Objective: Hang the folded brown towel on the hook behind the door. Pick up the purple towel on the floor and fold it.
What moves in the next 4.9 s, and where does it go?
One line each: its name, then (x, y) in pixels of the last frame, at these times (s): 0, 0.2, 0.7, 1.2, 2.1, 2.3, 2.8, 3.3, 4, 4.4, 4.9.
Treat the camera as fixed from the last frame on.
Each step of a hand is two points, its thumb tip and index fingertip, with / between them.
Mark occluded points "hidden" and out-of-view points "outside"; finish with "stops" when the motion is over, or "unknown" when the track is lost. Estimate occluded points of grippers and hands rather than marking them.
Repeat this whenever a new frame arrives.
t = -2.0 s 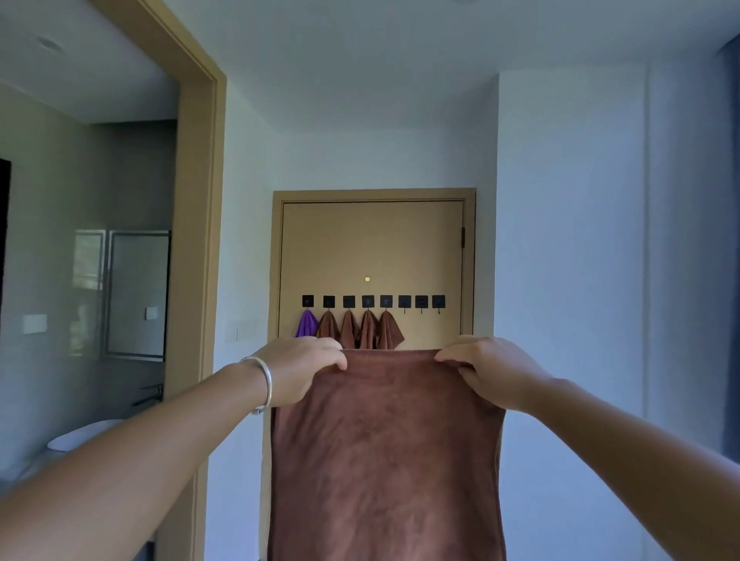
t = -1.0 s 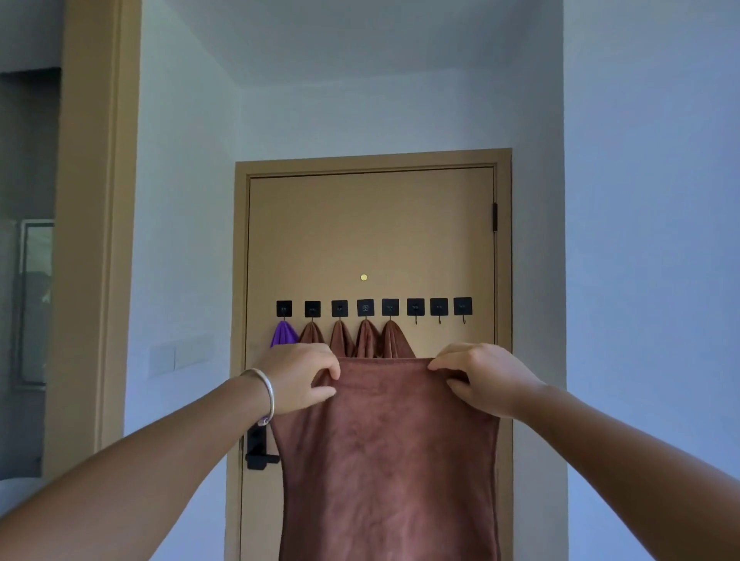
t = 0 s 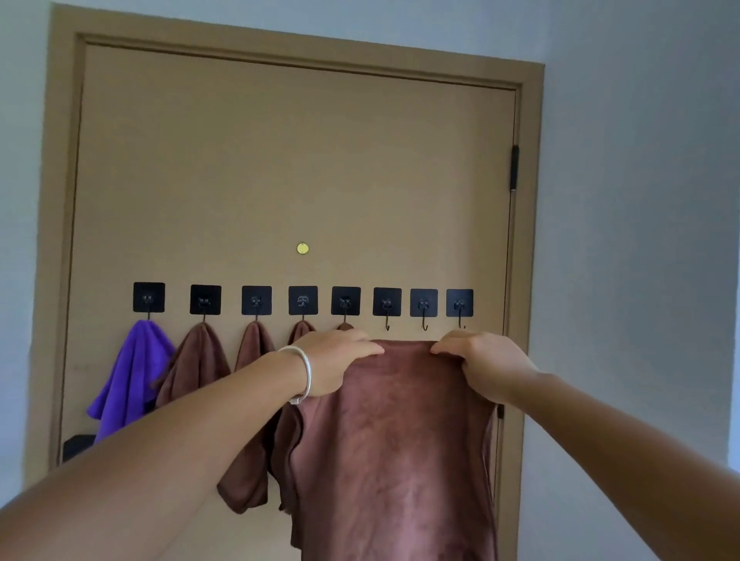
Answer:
brown towel: (397, 451) (386, 420) (379, 393) (369, 408) (389, 397) (388, 410) (388, 410) (388, 410) hidden hidden hidden
left hand: (329, 357)/(382, 347) (341, 341)/(379, 328) (355, 327)/(373, 314) (376, 346)/(376, 344) (377, 339)/(386, 314) (404, 341)/(398, 314) (454, 355)/(449, 320) (541, 396)/(543, 349) unknown
right hand: (469, 354)/(427, 345) (450, 337)/(417, 328) (417, 322)/(403, 313) (405, 350)/(404, 347) (409, 356)/(404, 342) (428, 350)/(429, 330) (479, 358)/(487, 333) (572, 404)/(596, 370) unknown

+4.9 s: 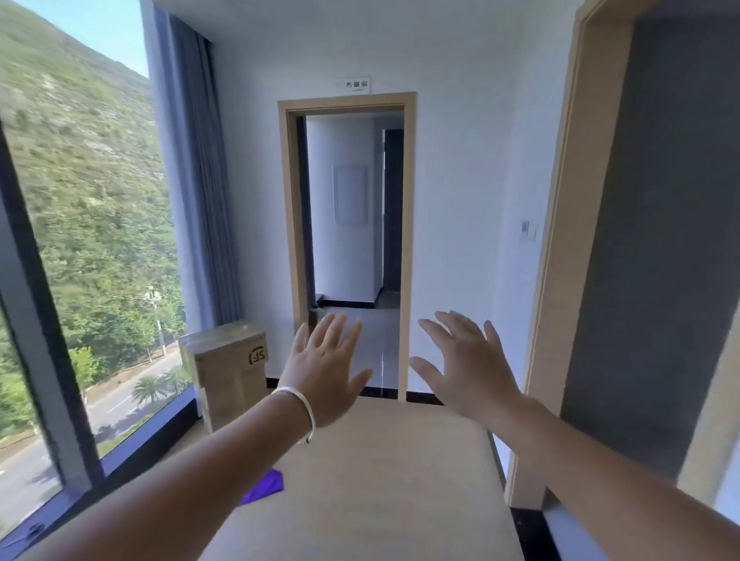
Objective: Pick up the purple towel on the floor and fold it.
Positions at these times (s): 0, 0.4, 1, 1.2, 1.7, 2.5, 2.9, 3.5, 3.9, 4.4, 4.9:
left hand: (372, 364)/(359, 312) (403, 313)/(395, 280) (407, 278)/(402, 255) (412, 274)/(407, 253) (419, 257)/(413, 241) (409, 244)/(405, 232) (371, 248)/(365, 238) (303, 275)/(291, 269) (278, 300)/(264, 295) (239, 339)/(222, 341) (227, 396)/(211, 404)
right hand: (414, 352)/(422, 315) (432, 306)/(441, 284) (429, 275)/(437, 262) (432, 270)/(439, 258) (438, 256)/(441, 247) (422, 245)/(425, 238) (385, 247)/(384, 241) (319, 273)/(312, 270) (290, 292)/(280, 291) (248, 325)/(235, 326) (225, 380)/(210, 383)

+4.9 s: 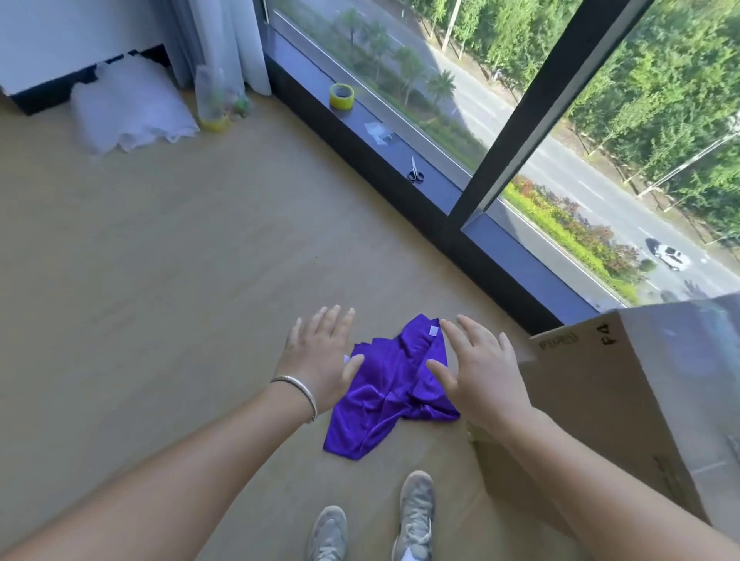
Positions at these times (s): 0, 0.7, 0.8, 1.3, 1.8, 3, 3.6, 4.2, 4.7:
purple towel: (376, 393) (376, 393) (376, 393) (364, 394) (359, 375) (178, 279) (172, 308) outside (134, 424)
left hand: (360, 348)/(347, 302) (353, 407)/(336, 390) (356, 397)/(339, 382) (345, 383)/(341, 379) (345, 395)/(346, 391) (192, 246)/(182, 207) (109, 233)/(108, 231) outside (62, 546)/(47, 555)
right hand: (429, 358)/(442, 318) (370, 363)/(370, 348) (365, 358)/(368, 344) (358, 357)/(349, 339) (338, 321)/(339, 325) (181, 249)/(197, 229) (237, 301)/(239, 298) (137, 206)/(152, 211) (251, 412)/(265, 405)

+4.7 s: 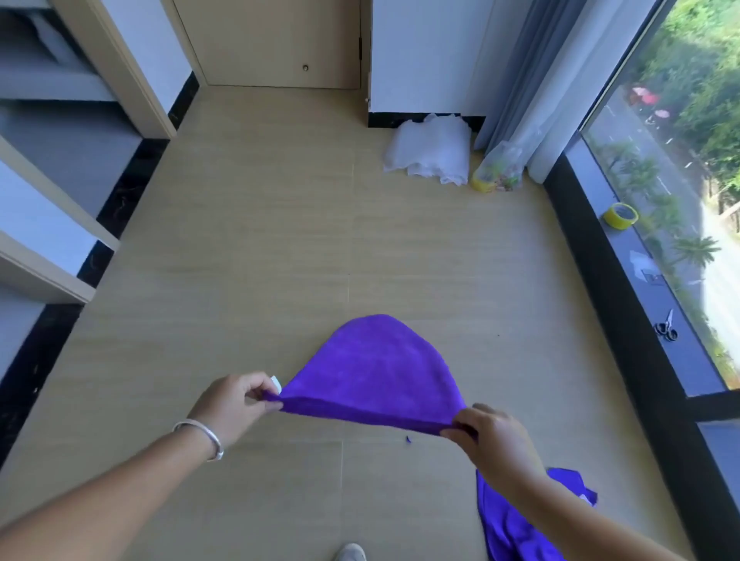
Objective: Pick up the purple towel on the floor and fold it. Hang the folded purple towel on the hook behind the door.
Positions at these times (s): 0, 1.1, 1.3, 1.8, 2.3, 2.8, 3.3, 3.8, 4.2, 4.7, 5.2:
purple towel: (372, 376) (378, 450) (376, 437) (377, 431) (376, 412) (377, 402) (386, 411) (422, 315) hidden hidden hidden
left hand: (277, 419)/(274, 418) (333, 394)/(332, 395) (332, 391)/(331, 380) (356, 422)/(358, 399) (336, 463)/(341, 443) (328, 449)/(334, 443) (323, 396)/(328, 397) (214, 264)/(228, 278) unknown
right hand: (443, 442)/(456, 446) (416, 398)/(415, 398) (413, 392)/(413, 388) (402, 417)/(401, 396) (405, 474)/(394, 453) (413, 447)/(407, 443) (438, 391)/(445, 392) (585, 244)/(599, 245) unknown

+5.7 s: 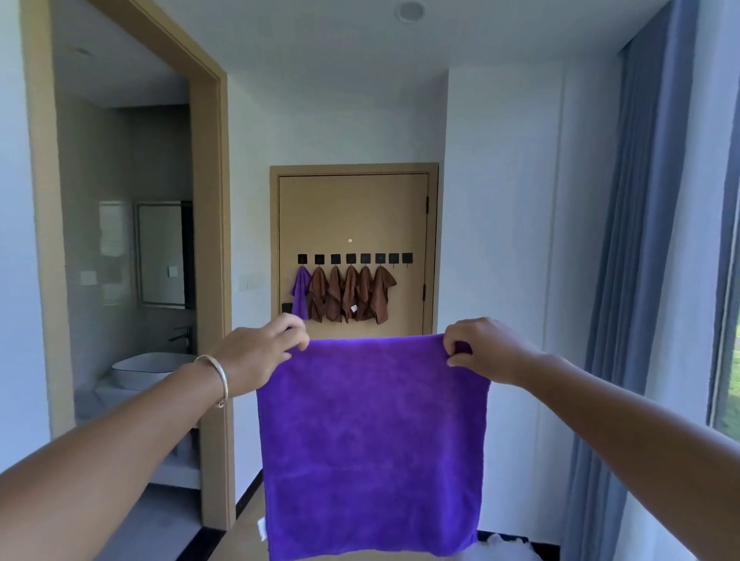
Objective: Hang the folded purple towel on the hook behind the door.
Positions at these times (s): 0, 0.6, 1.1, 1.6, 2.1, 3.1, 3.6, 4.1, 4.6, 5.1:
purple towel: (372, 445) (359, 368) (333, 331) (356, 313) (375, 303) (382, 288) (391, 282) (392, 286) stops
left hand: (290, 354)/(300, 350) (311, 314)/(319, 317) (309, 293)/(326, 294) (342, 286)/(347, 286) (350, 279)/(362, 279) (377, 268)/(383, 265) (380, 264)/(384, 266) (386, 272)/(389, 272) (387, 284)/(388, 279) (396, 270)/(399, 259)
right hand: (450, 357)/(455, 362) (400, 313)/(394, 313) (378, 291)/(367, 294) (381, 286)/(377, 286) (396, 276)/(391, 278) (401, 266)/(396, 265) (405, 262)/(401, 260) (402, 271)/(401, 272) (394, 280)/(393, 277) (406, 277)/(407, 269)

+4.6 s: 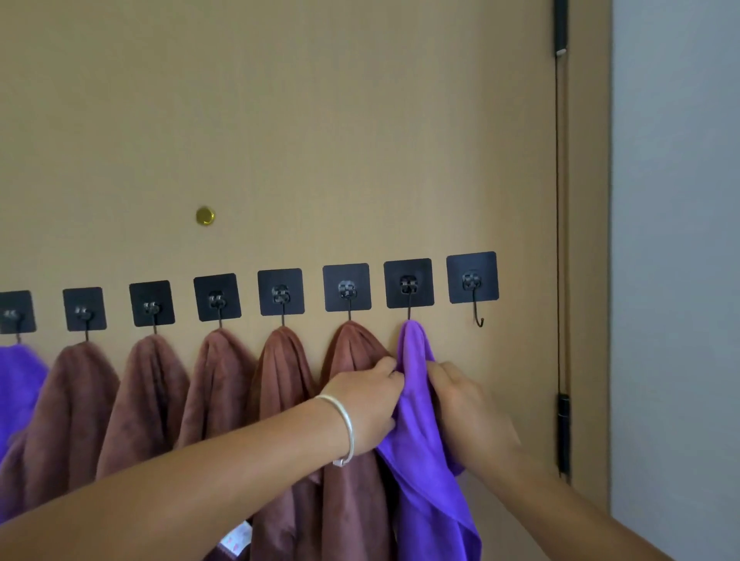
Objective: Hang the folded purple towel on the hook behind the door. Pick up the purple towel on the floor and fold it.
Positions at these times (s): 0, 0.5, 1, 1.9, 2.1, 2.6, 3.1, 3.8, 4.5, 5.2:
left hand: (391, 415)/(396, 382) (446, 353)/(454, 287) (612, 377)/(628, 247) unknown
right hand: (427, 392)/(417, 371) (495, 380)/(497, 336) (663, 408)/(735, 339) unknown

